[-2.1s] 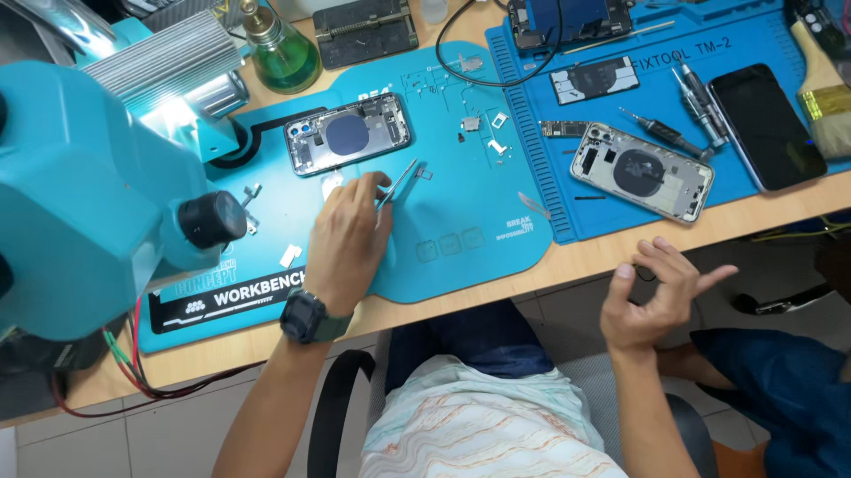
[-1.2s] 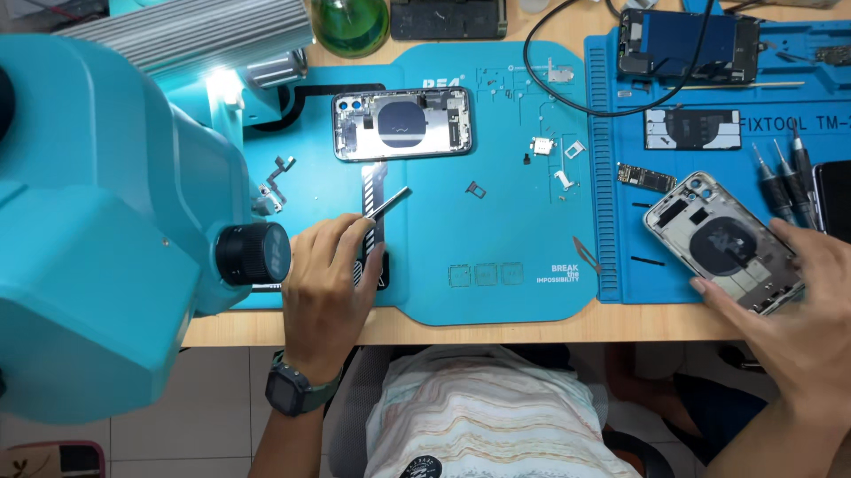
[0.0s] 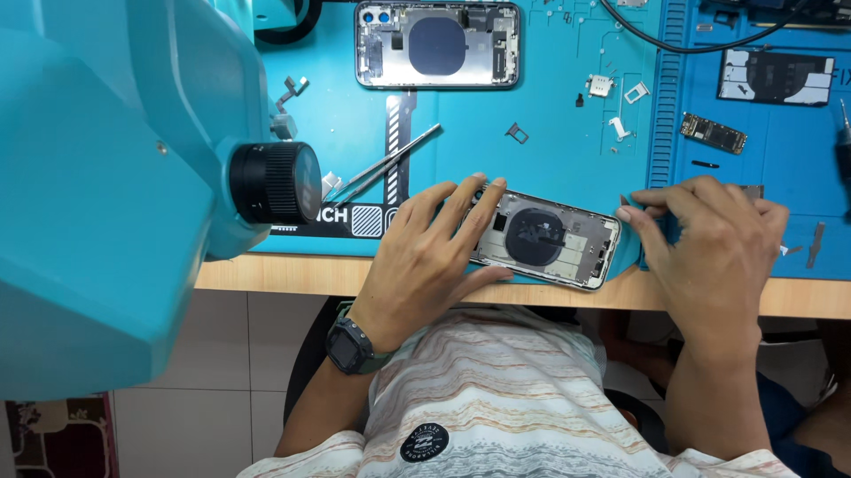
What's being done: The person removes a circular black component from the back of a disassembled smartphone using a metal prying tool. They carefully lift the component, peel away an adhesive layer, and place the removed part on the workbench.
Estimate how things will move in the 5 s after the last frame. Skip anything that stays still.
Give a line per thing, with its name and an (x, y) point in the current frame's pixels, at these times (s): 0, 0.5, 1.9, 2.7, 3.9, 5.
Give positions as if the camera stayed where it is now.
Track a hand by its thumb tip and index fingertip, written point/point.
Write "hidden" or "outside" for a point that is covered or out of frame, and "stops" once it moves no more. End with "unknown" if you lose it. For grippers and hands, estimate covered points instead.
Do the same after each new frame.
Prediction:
white phone housing with black charging coil: (537, 238) (537, 232) (535, 224) (538, 225) (556, 229) (556, 234)
small metal prying blade: (628, 206) (628, 211) (570, 214) (570, 213) (576, 210) (656, 192)
left hand: (513, 272)/(501, 183) (523, 269)/(506, 189) (529, 268)/(508, 191) (528, 267)/(506, 199) (530, 270)/(563, 204) (539, 274)/(559, 209)
right hand: (623, 210)/(640, 200) (632, 212)/(642, 210) (571, 214)/(575, 213) (572, 213)/(576, 215) (578, 207)/(574, 215) (650, 196)/(648, 194)

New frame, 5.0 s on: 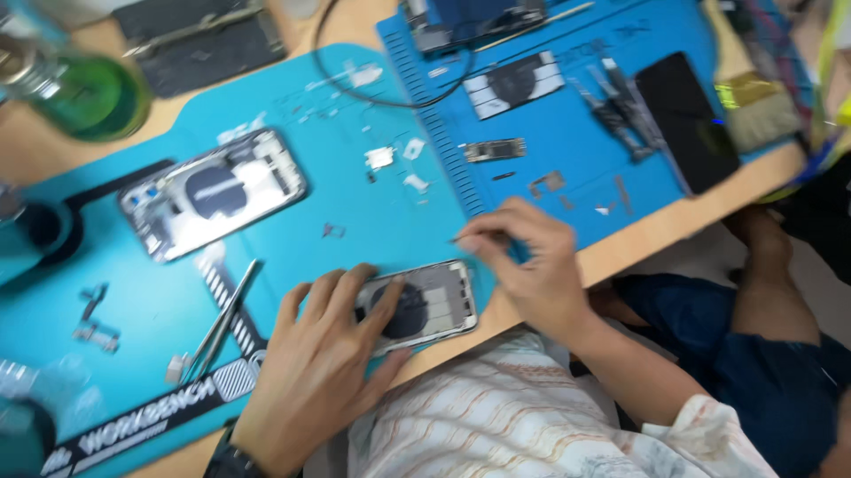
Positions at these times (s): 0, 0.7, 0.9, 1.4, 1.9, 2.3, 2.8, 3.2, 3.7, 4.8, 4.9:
white phone housing with black charging coil: (406, 309) (407, 305) (408, 314) (393, 319) (390, 323) (398, 318) (401, 316) (402, 314) (401, 306) stops
small metal prying blade: (460, 239) (474, 223) (479, 226) (482, 219) (479, 215) (479, 214) (479, 214) (479, 215) (460, 222) (454, 231) (452, 232)
left hand: (412, 349)/(401, 282) (384, 286)/(396, 289) (377, 308)/(396, 293) (381, 306)/(383, 290) (380, 301)/(373, 311) (392, 292)/(378, 313) (394, 284)/(379, 307) (390, 278)/(380, 307) (381, 294)/(387, 299) (385, 273)/(389, 290) (383, 271)/(387, 288)
right hand: (461, 241)/(461, 238) (479, 220)/(484, 218) (467, 234)/(470, 228) (465, 230)/(464, 224) (462, 232)/(463, 223) (464, 230)/(462, 222) (464, 230)/(464, 222) (463, 228)/(465, 221) (470, 219)/(472, 216) stops

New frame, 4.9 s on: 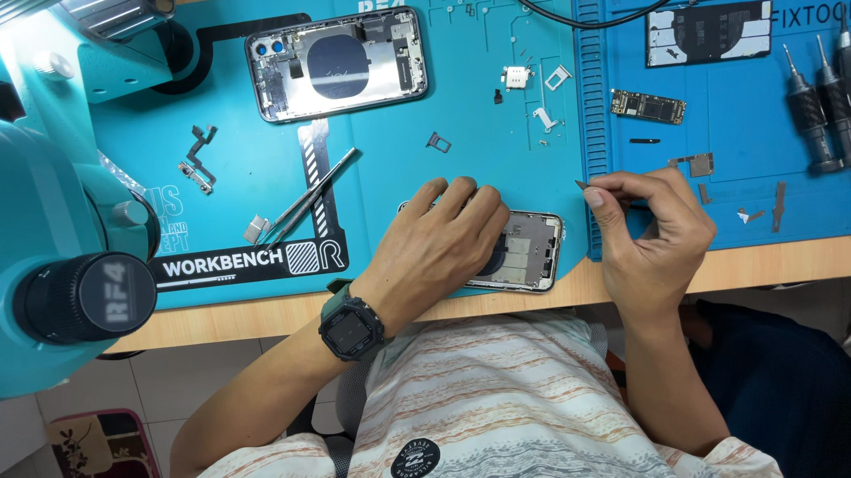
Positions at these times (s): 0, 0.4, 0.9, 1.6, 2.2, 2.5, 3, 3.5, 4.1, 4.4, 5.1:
left hand: (484, 206)/(481, 224) (485, 224)/(480, 228) (472, 287)/(445, 199) (471, 290)/(437, 198) (472, 291)/(436, 199) (472, 290)/(433, 198) (472, 290)/(433, 198) (472, 290)/(431, 206) (471, 289)/(428, 206) (471, 291)/(431, 212) (472, 292)/(427, 220)
right hand: (590, 182)/(598, 179) (578, 183)/(581, 179) (494, 226)/(492, 217) (486, 209)/(486, 219) (484, 204)/(503, 218) (481, 217)/(477, 219) (476, 204)/(487, 216) (471, 219)/(474, 209) (467, 206)/(477, 214) (469, 220)/(467, 212) (468, 222)/(472, 218)

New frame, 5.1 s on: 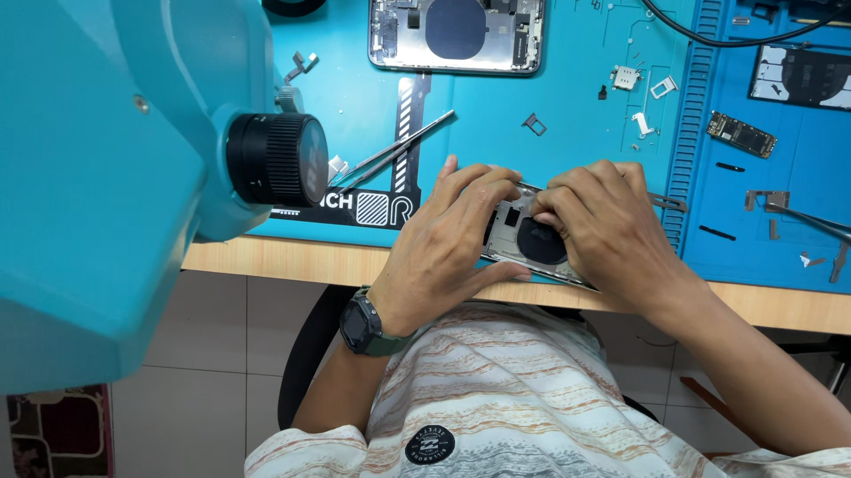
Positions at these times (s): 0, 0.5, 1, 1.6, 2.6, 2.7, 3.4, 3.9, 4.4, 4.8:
left hand: (537, 275)/(514, 194) (537, 277)/(515, 193) (538, 278)/(512, 206) (538, 280)/(512, 211) (557, 214)/(545, 212) (537, 203)/(539, 215) (520, 210)/(541, 218) (541, 203)/(554, 214) (544, 206)/(549, 215) (538, 217)/(552, 221)
right hand: (540, 209)/(544, 206) (543, 221)/(533, 215) (538, 221)/(529, 209) (532, 212)/(527, 215) (580, 197)/(575, 182) (578, 197)/(574, 184) (576, 204)/(575, 196) (576, 201)/(576, 195) stops

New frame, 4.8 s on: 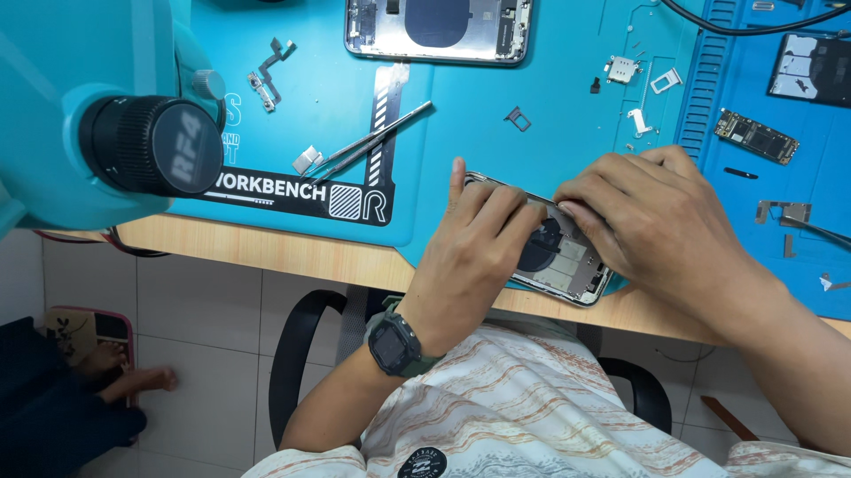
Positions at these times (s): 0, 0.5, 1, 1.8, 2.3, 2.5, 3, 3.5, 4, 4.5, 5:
left hand: (520, 219)/(533, 225) (508, 231)/(529, 220) (512, 235)/(513, 210) (516, 234)/(502, 202) (492, 228)/(522, 223) (524, 216)/(548, 204) (550, 205)/(542, 228) (541, 208)/(547, 221) (533, 210)/(537, 225) (511, 227)/(533, 223) (555, 300)/(532, 231)
right hand: (565, 199)/(567, 197) (562, 209)/(564, 196) (536, 225)/(529, 203) (544, 210)/(554, 211) (593, 223)/(587, 212) (594, 225)/(588, 210) (594, 227)/(589, 212) (604, 227)/(594, 211) (602, 228)/(595, 212) (598, 229)/(592, 214) (800, 242)/(811, 223)

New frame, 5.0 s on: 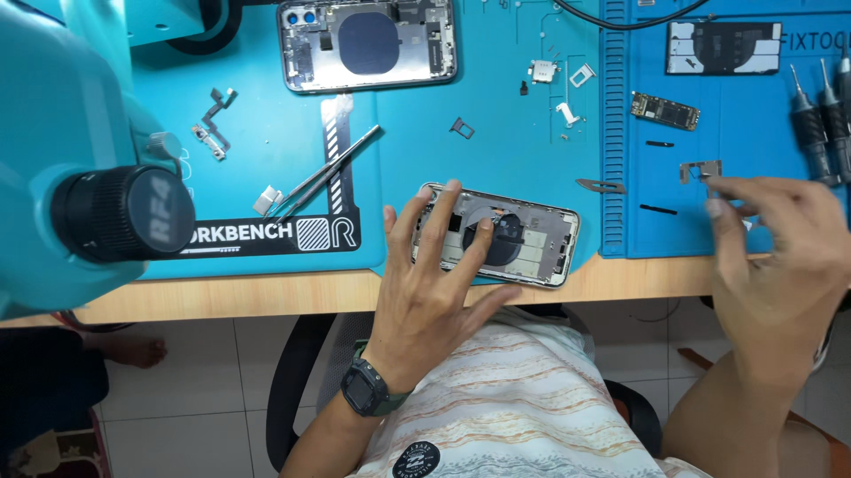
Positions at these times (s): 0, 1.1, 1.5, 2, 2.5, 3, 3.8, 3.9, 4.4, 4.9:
small metal prying blade: (601, 186) (601, 186) (601, 186) (540, 209) (504, 206) stops
right hand: (716, 194)/(720, 177) (793, 222)/(804, 218) (798, 223)/(812, 224) (552, 218)/(547, 204) (515, 207)/(505, 201) (514, 206)/(506, 204) stops

